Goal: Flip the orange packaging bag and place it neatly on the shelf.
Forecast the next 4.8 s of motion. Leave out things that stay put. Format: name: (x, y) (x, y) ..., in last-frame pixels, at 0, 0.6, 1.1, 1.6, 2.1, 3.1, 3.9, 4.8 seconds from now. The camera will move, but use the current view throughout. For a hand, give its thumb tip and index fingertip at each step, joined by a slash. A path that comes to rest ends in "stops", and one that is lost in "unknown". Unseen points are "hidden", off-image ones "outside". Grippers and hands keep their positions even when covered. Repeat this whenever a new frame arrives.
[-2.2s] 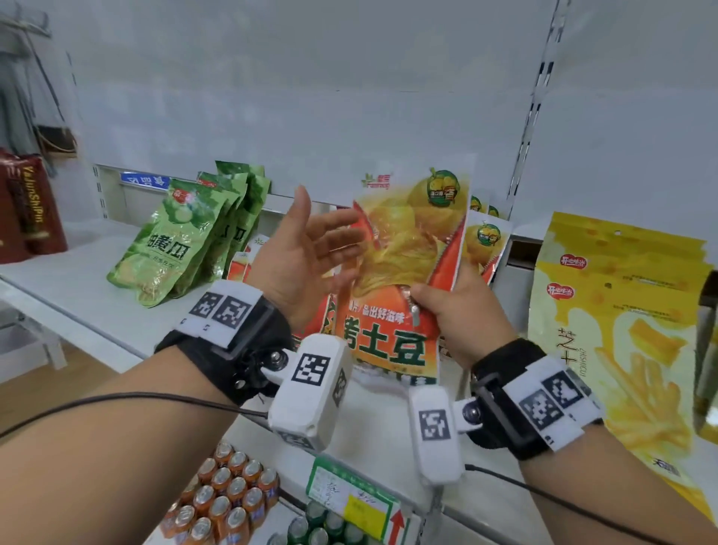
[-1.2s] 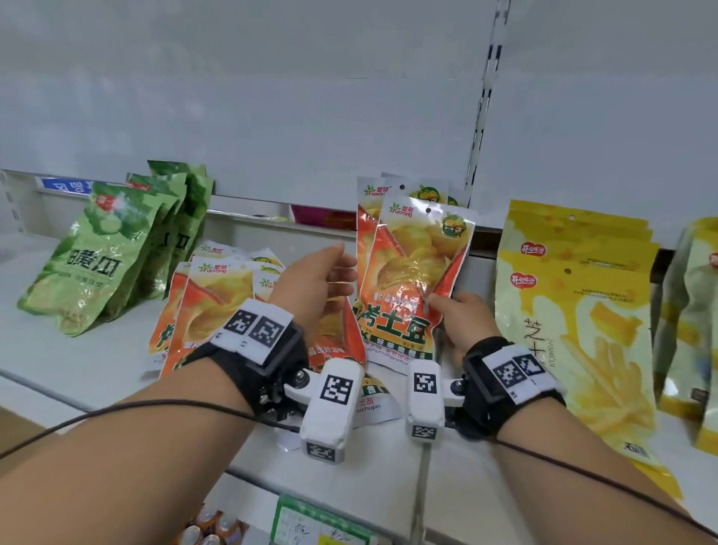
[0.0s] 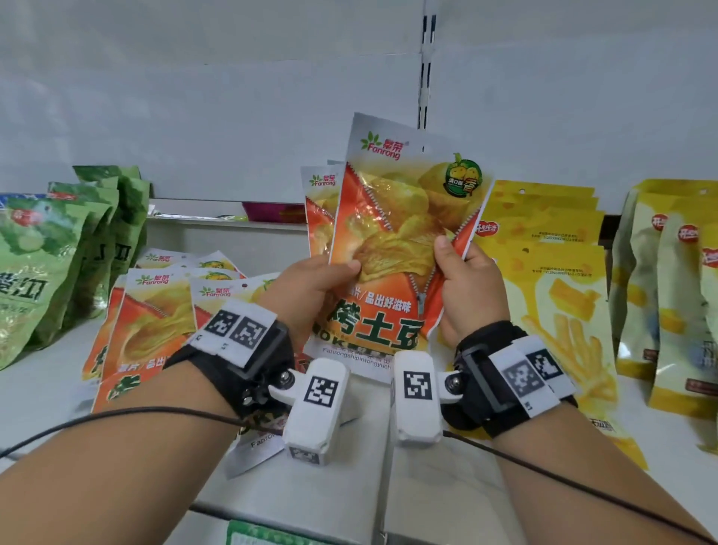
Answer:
orange potato snack bag: (398, 247) (352, 229) (329, 234) (317, 231) (350, 224) (380, 233) (367, 247) (376, 259)
left hand: (359, 261)/(360, 273) (315, 264)/(312, 286) (293, 245)/(299, 275) (281, 239)/(285, 273) (304, 240)/(316, 253) (337, 303)/(343, 269) (337, 266)/(337, 253) (336, 255)/(333, 262)
right hand: (432, 233)/(418, 242) (389, 261)/(389, 265) (376, 268)/(378, 270) (358, 300)/(383, 254) (361, 297)/(362, 262) (387, 271)/(393, 251) (419, 234)/(428, 225) (421, 224)/(398, 249)

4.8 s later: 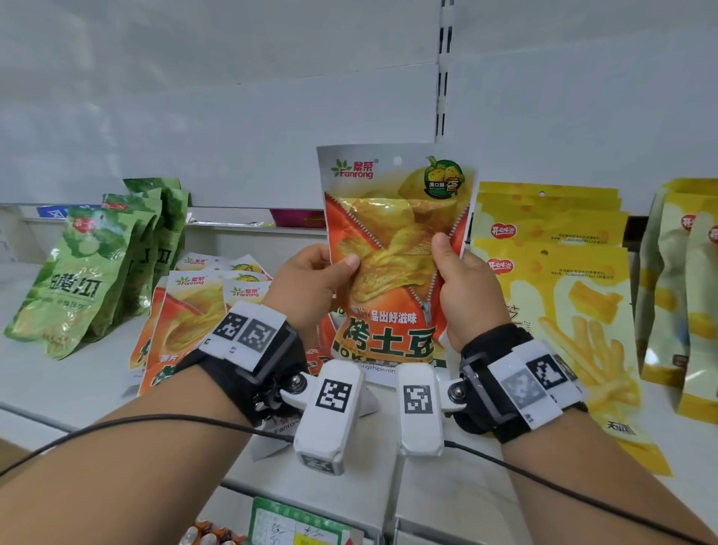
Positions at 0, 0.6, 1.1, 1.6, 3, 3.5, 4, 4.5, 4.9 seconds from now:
orange potato snack bag: (393, 261) (420, 306) (388, 304) stops
orange potato snack bag: (398, 225) (398, 225) (360, 243) (330, 208) (308, 214) (295, 238) (285, 208) (304, 218) (299, 225)
left hand: (354, 257)/(351, 263) (325, 264)/(325, 261) (291, 228)/(292, 227) (297, 198)/(307, 196) (286, 264)/(272, 264) (280, 257)/(269, 262) (264, 246)/(282, 253) (288, 265)/(297, 252) (288, 267)/(288, 257)
right hand: (435, 227)/(413, 251) (447, 239)/(458, 211) (375, 218)/(399, 202) (373, 169)/(371, 179) (312, 267)/(321, 259) (312, 298)/(326, 267) (257, 286)/(302, 257) (312, 249)/(324, 258) (329, 245)/(331, 271)

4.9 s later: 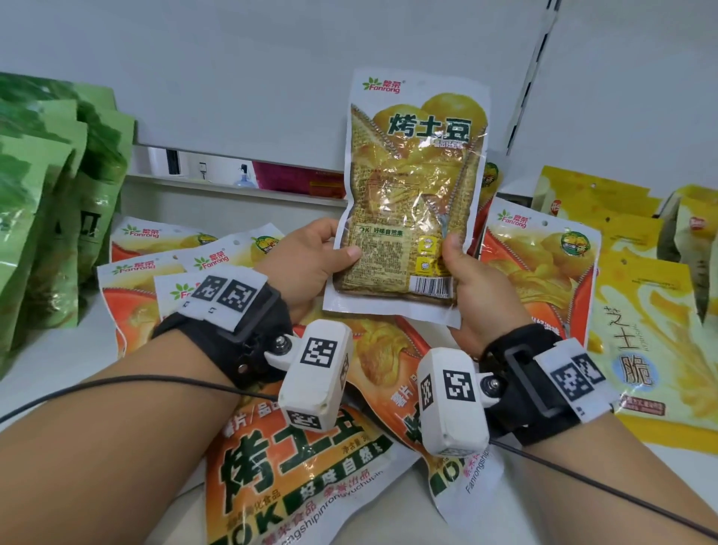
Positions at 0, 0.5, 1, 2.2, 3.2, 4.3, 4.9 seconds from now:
orange potato snack bag: (409, 197) (404, 189) (393, 191) (402, 160) (293, 265) (285, 245) (285, 245)
orange potato snack bag: (489, 197) (489, 197) (489, 197) (489, 197) (440, 221) (459, 163) (464, 167)
left hand: (356, 251)/(365, 238) (356, 238)/(364, 230) (365, 235)/(364, 233) (351, 220)/(339, 218) (280, 232)/(262, 213) (400, 91)/(410, 113) (413, 194)/(414, 200)
right hand: (448, 226)/(415, 258) (424, 229)/(424, 215) (431, 154)/(437, 147) (443, 166)/(437, 175) (459, 194)/(461, 197) (490, 165)/(489, 168) (480, 196)/(475, 198)

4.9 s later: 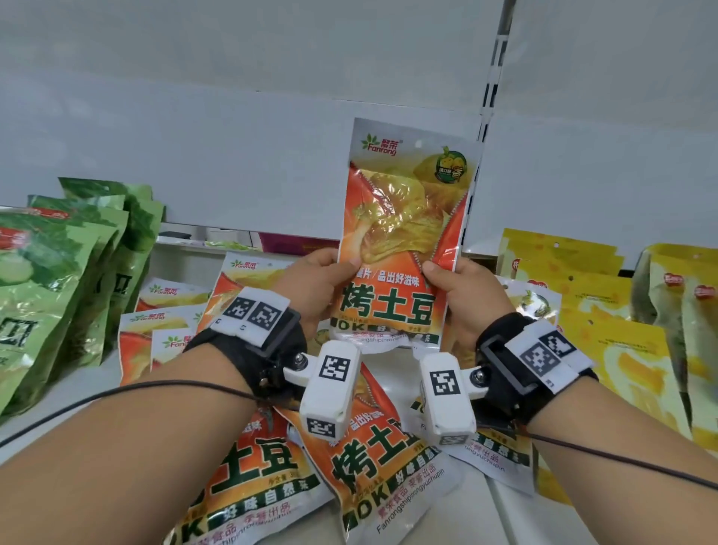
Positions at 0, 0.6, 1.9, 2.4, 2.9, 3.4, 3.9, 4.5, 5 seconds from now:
orange potato snack bag: (499, 376) (499, 376) (499, 376) (499, 376) (499, 376) (499, 376) (499, 376) (504, 375) (503, 344)
orange potato snack bag: (402, 238) (369, 243) (375, 252) (384, 267) (372, 265) (371, 274) (420, 277) (436, 304) (428, 304)
left hand: (360, 260)/(361, 265) (351, 265)/(347, 273) (361, 284)/(363, 281) (371, 295)/(368, 277) (354, 274)/(358, 262) (350, 278)/(356, 269) (368, 284)/(369, 259) (398, 322)/(389, 307) (395, 320)/(386, 308)
right hand: (420, 261)/(414, 263) (380, 332)/(386, 302) (384, 313)/(384, 281) (402, 286)/(405, 268) (407, 262)/(403, 259) (428, 233)/(438, 233) (429, 262)/(422, 269) (513, 327)/(521, 336) (527, 309)/(534, 312)

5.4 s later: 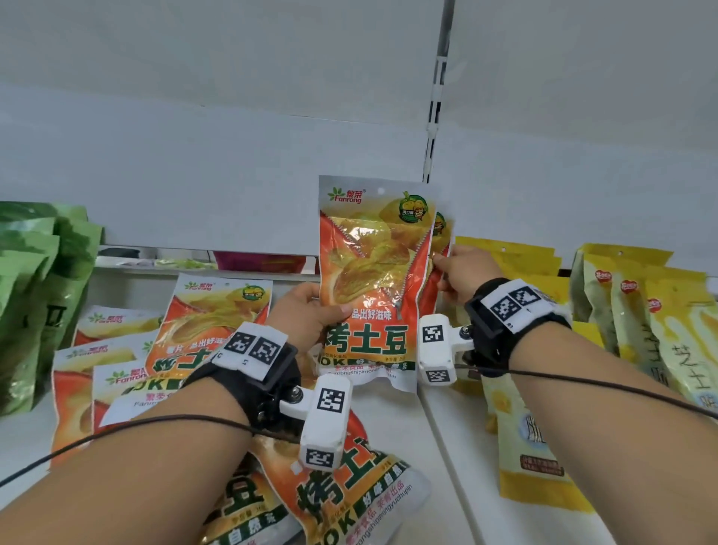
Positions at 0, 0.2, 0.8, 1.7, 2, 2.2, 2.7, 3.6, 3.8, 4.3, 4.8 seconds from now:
orange potato snack bag: (432, 287) (425, 269) hidden hidden hidden hidden hidden hidden hidden hidden hidden
orange potato snack bag: (202, 337) (202, 337) (202, 337) (213, 346) (214, 331) (222, 321) (302, 245) (365, 340) (369, 340) (373, 326) (373, 326)
orange potato snack bag: (374, 281) (373, 278) (364, 295) (356, 227) stops
orange potato snack bag: (337, 478) (337, 478) (337, 478) (337, 478) (330, 436) (346, 397) (403, 307) (376, 238) stops
orange potato snack bag: (213, 483) (213, 483) (213, 483) (213, 483) (213, 483) (213, 483) (213, 483) (213, 483) (213, 483) (213, 483) (149, 479)
orange potato snack bag: hidden hidden hidden hidden hidden (289, 423) (289, 423) (289, 423) (289, 423) (289, 423) (234, 375)
left hand: (356, 311)/(340, 302) (356, 308)/(340, 300) (343, 324)/(313, 293) (191, 351)/(164, 353) (181, 331)/(139, 282) (195, 303)/(183, 273) (264, 260)/(261, 253) (331, 343)/(321, 337) (330, 336)/(306, 318) (214, 326)/(208, 326) (102, 415)/(69, 424)
right hand: (435, 258)/(438, 267) (423, 262)/(418, 267) (398, 267)/(393, 279) (349, 388)/(352, 394) (357, 372)/(354, 371) (378, 342)/(373, 342) (436, 300)/(425, 302) (394, 289)/(385, 317) (413, 285)/(421, 302) (297, 332)/(295, 339) (255, 366)/(257, 369)

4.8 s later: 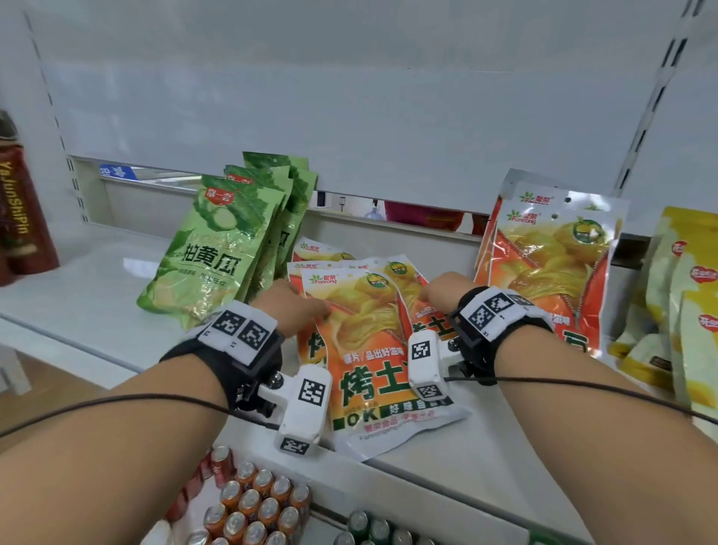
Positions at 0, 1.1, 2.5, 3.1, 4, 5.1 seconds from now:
orange potato snack bag: (370, 351) (327, 258) (425, 235) stops
orange potato snack bag: (415, 301) (403, 325) (452, 232) (389, 210) stops
orange potato snack bag: (312, 331) (322, 361) (331, 347) (331, 347) (326, 319) (277, 265)
orange potato snack bag: (320, 254) hidden hidden hidden hidden (342, 283)
left hand: (329, 306)/(308, 307) (304, 222)/(310, 229) (396, 218)/(397, 218) (342, 211)/(341, 208) (299, 304)/(285, 300) (247, 264)/(251, 262)
right hand: (428, 300)/(425, 304) (411, 291)/(414, 287) (454, 253)/(453, 253) (413, 249)/(452, 237) (362, 291)/(361, 287) (304, 299)/(333, 307)

